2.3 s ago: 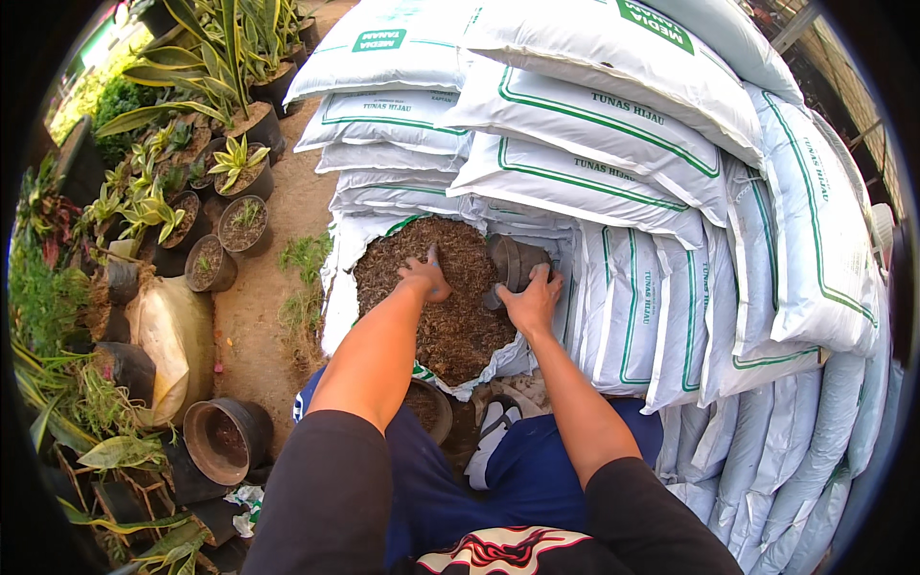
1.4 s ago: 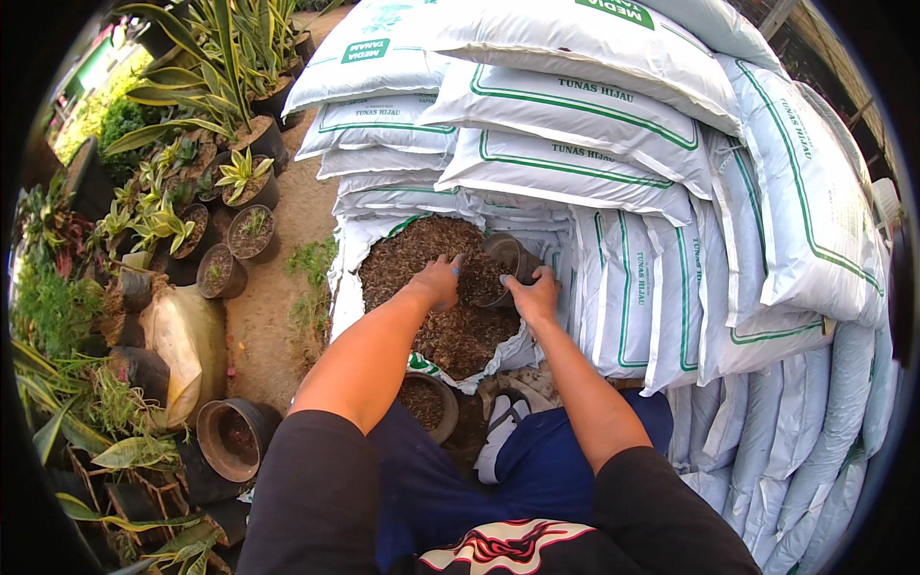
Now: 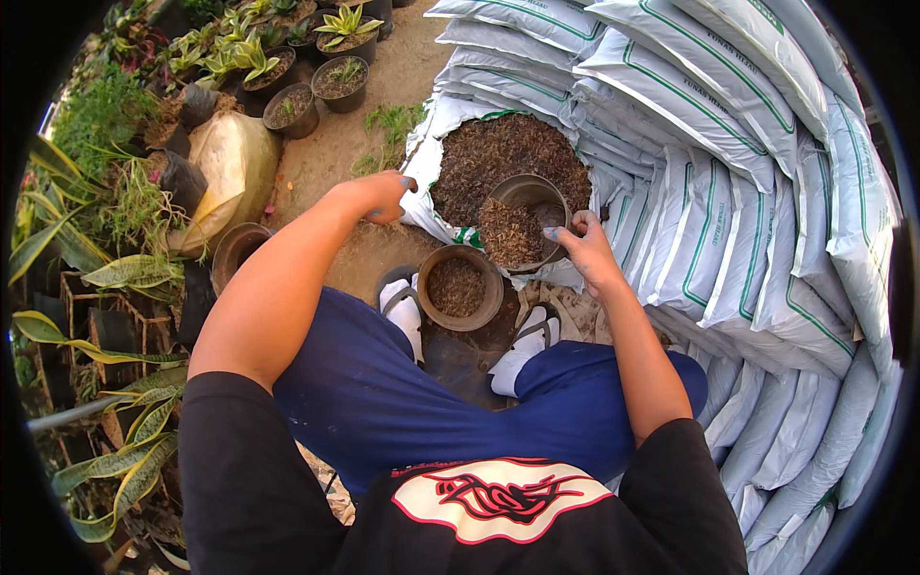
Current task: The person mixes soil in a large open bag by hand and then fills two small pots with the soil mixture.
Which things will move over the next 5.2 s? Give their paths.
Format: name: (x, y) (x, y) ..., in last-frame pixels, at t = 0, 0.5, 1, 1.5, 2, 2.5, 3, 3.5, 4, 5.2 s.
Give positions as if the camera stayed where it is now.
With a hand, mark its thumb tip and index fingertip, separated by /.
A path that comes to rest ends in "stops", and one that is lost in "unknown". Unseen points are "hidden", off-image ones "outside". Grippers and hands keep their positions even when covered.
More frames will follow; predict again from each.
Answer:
small dark plastic plant pot: (525, 221) (490, 263) (491, 263) (498, 268) (499, 267) (487, 264) (477, 269) (496, 265) (489, 268) (487, 260)
left hand: (396, 213)/(410, 191) (391, 235)/(401, 217) (390, 232)/(404, 217) (402, 230)/(415, 216) (410, 233)/(430, 222) (405, 226)/(416, 220) (397, 228)/(413, 220) (403, 228)/(418, 216) (386, 223)/(401, 212) (400, 229)/(410, 214)
right hand: (550, 231)/(570, 224) (487, 288)/(518, 261) (491, 295)/(521, 264) (501, 303)/(529, 273) (498, 307)/(527, 277) (486, 308)/(511, 279) (482, 305)/(507, 273) (496, 302)/(522, 272) stops

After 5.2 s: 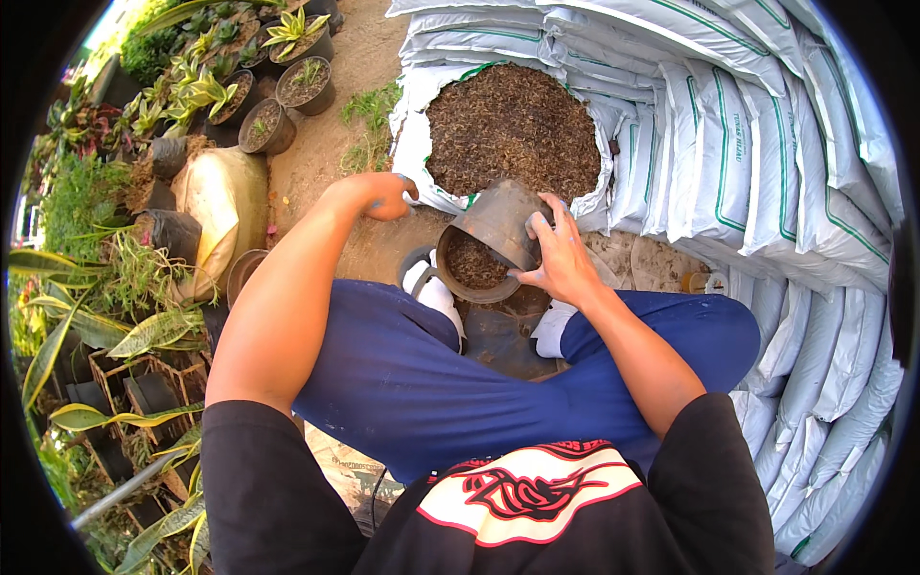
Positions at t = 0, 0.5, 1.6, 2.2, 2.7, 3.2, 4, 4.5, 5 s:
small dark plastic plant pot: (502, 224) (509, 222) (487, 208) (607, 161) (614, 143) (597, 148) (595, 149) (580, 139) (571, 130)
left hand: (404, 214)/(411, 196) (401, 230)/(404, 210) (439, 257)/(426, 252) (475, 188)/(475, 161) (494, 151)/(469, 126) (519, 134)/(482, 115) (560, 149)/(554, 119) (507, 139)/(506, 116) (436, 173)/(455, 140)
right hand: (517, 270)/(537, 232) (526, 249)/(552, 213) (505, 254)/(519, 214) (597, 181)/(639, 178) (596, 163)/(637, 147) (568, 174)/(614, 166) (574, 167)/(616, 167) (587, 150)/(603, 165) (584, 144)/(596, 155)

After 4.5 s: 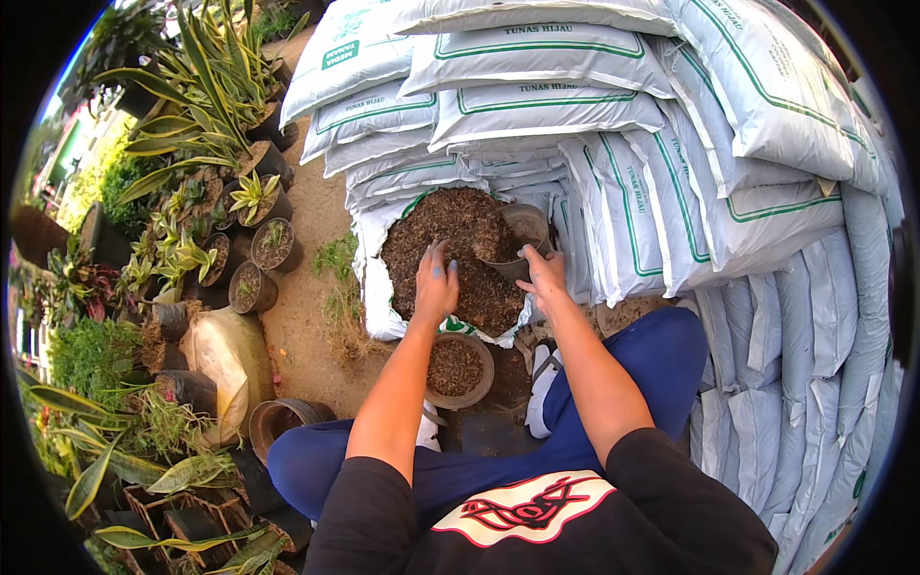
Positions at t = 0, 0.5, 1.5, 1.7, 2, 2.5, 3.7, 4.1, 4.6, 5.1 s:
small dark plastic plant pot: (515, 239) (502, 236) (471, 303) (471, 335) (470, 334) (469, 332) (459, 334) (475, 336) (466, 334) (463, 331)
left hand: (452, 262)/(446, 241) (396, 315)/(405, 282) (404, 337)/(398, 321) (398, 348)/(396, 340) (399, 359)/(398, 357) (398, 352)/(394, 351) (399, 380)/(405, 366) (402, 377)/(412, 364) (397, 376)/(405, 366) (399, 371)/(406, 364)
right hand: (522, 247)/(542, 253) (515, 246)/(532, 248) (499, 310)/(514, 292) (494, 343)/(505, 309) (493, 350)/(502, 316) (491, 352)/(499, 317) (486, 359)/(488, 322) (504, 363)/(502, 327) (491, 361)/(491, 325) (487, 365)/(488, 332)

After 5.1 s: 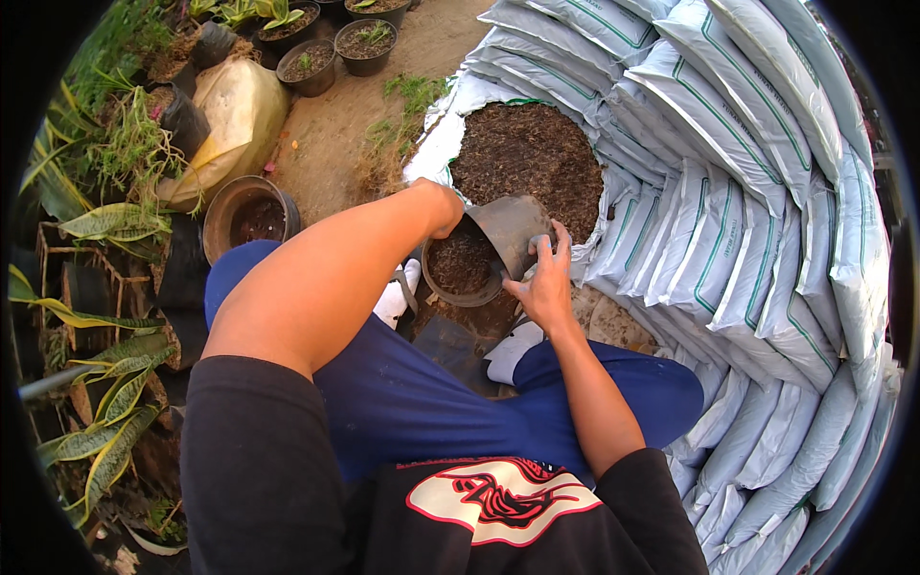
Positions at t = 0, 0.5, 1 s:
small dark plastic plant pot: (510, 234) (576, 214) (620, 226)
left hand: (418, 230)/(425, 229) (436, 215)/(449, 213) (510, 199)/(519, 199)
right hand: (508, 280)/(535, 251) (570, 240)/(608, 235) (614, 248)/(649, 255)

